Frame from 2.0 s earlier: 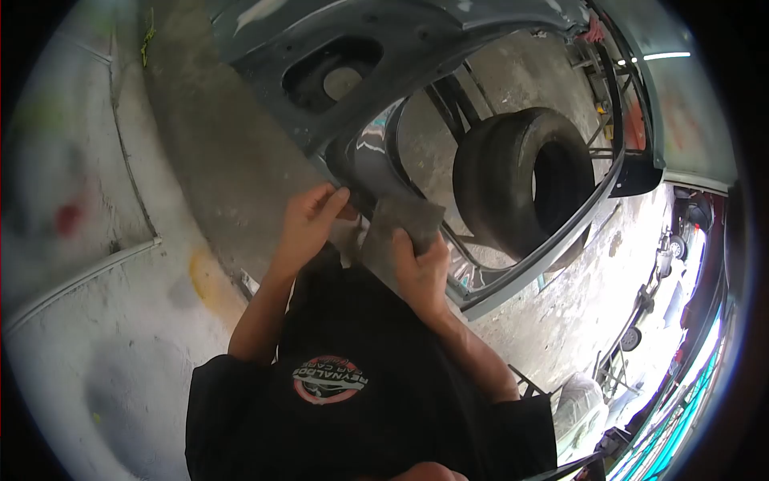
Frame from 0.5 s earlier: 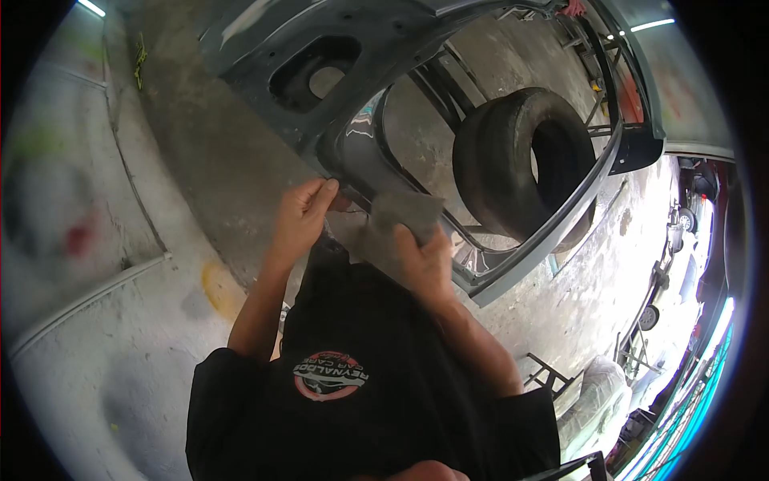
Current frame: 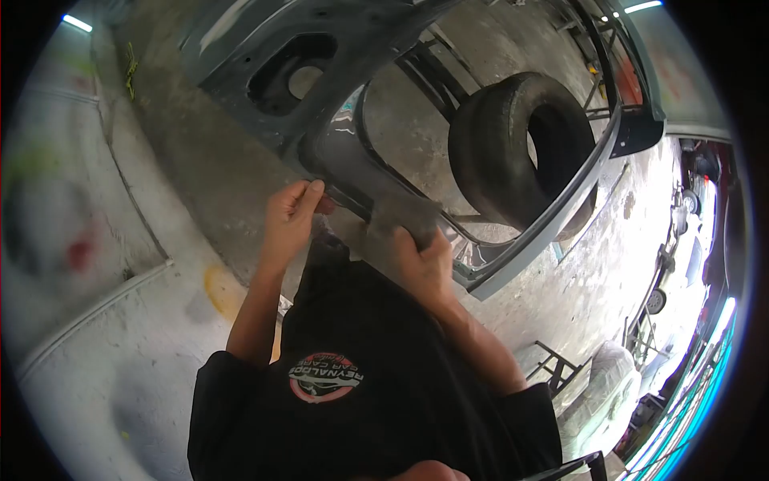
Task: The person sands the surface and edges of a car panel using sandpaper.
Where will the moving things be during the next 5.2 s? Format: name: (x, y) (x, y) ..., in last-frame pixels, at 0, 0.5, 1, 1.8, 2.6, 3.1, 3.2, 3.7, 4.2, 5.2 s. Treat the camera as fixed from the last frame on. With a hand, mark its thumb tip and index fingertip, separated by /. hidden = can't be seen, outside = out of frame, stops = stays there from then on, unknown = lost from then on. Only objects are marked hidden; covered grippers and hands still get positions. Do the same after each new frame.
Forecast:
gray sandpaper sheet: (399, 232) (364, 204) (522, 263) (434, 225) (423, 215) (399, 219) (397, 218) (379, 194) (367, 188) (358, 193)
left hand: (318, 181)/(327, 197) (320, 182)/(329, 197) (356, 238)/(361, 208) (356, 277)/(350, 262) (323, 196)/(285, 169) (330, 189)/(317, 185) (326, 191)/(318, 188) (318, 189)/(310, 185) (320, 189)/(313, 186) (301, 181)/(303, 184)
right hand: (396, 224)/(398, 214) (365, 202)/(370, 189) (532, 261)/(532, 250) (438, 215)/(432, 200) (421, 205)/(414, 194) (392, 212)/(391, 194) (393, 216)/(393, 202) (373, 186)/(376, 169) (362, 177)/(363, 163) (356, 182)/(360, 165)

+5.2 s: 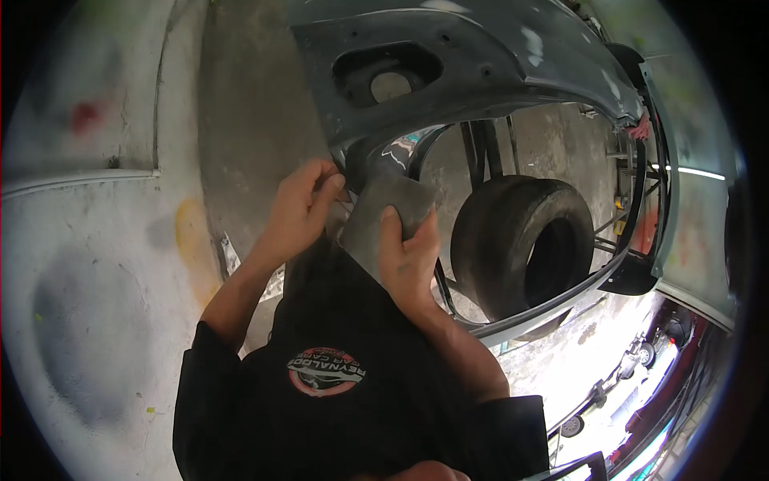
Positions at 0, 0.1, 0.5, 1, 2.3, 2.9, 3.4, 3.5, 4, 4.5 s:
gray sandpaper sheet: (386, 221) (387, 214) (394, 238) (381, 237) (378, 264) (359, 237) (366, 220) (359, 237) (351, 228) (359, 232)
left hand: (338, 179)/(337, 183) (334, 175)/(333, 179) (334, 161)/(333, 165) (331, 160)/(332, 165) (356, 192)/(345, 183) (350, 178)/(343, 175) (347, 169)/(339, 170) (348, 165)/(338, 169) (345, 171)/(336, 170) (347, 173)/(338, 172)
right hand: (390, 211)/(400, 196) (391, 200)/(401, 186) (397, 224)/(408, 208) (382, 217)/(395, 197) (374, 263)/(381, 258) (362, 227)/(372, 223) (372, 216)/(380, 211) (369, 229)/(379, 223) (363, 219)/(371, 212) (369, 220)/(378, 213)

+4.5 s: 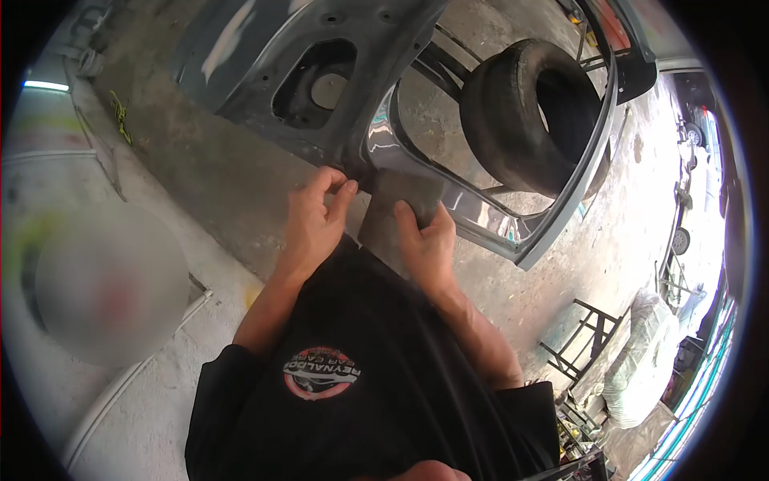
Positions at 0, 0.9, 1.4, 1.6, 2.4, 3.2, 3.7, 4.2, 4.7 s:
gray sandpaper sheet: (399, 216) (424, 206) (406, 194) (402, 192) (397, 200) (395, 207) (390, 210) (389, 217) (419, 230)
left hand: (353, 182)/(347, 185) (363, 181)/(356, 179) (355, 180)/(353, 179) (354, 182)/(352, 181) (348, 179)/(343, 181) (340, 174)/(336, 176) (338, 173)/(331, 173) (331, 166)/(327, 166) (367, 202)/(352, 172)
right hand: (399, 202)/(401, 191) (428, 202)/(436, 173) (403, 184)/(406, 161) (402, 181)/(402, 167) (396, 189)/(400, 176) (395, 199)/(402, 189) (389, 202)/(398, 188) (391, 208)/(400, 192) (421, 226)/(430, 216)

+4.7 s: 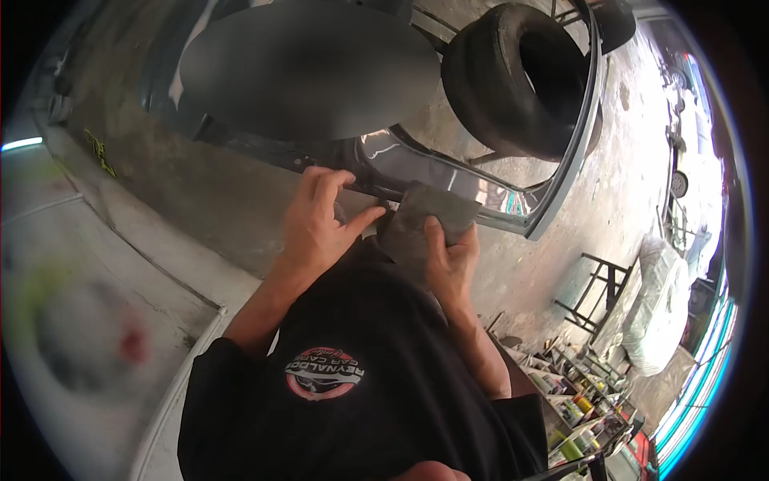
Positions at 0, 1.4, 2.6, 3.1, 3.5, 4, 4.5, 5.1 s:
gray sandpaper sheet: (429, 225) (406, 225) (380, 215) (396, 199) (372, 214) (404, 222) (387, 226) (382, 237)
left hand: (372, 206)/(352, 179) (351, 177)/(343, 172) (345, 170)/(338, 169) (337, 166)/(330, 165) (338, 167)/(331, 169) (366, 189)/(339, 173) (345, 171)/(336, 164) (345, 159)/(335, 157)
right hand: (431, 221)/(438, 207) (407, 216)/(411, 195) (384, 204)/(393, 184) (401, 189)/(409, 169) (376, 202)/(384, 185) (407, 209)/(416, 189) (388, 217)/(395, 201) (386, 222)/(393, 208)

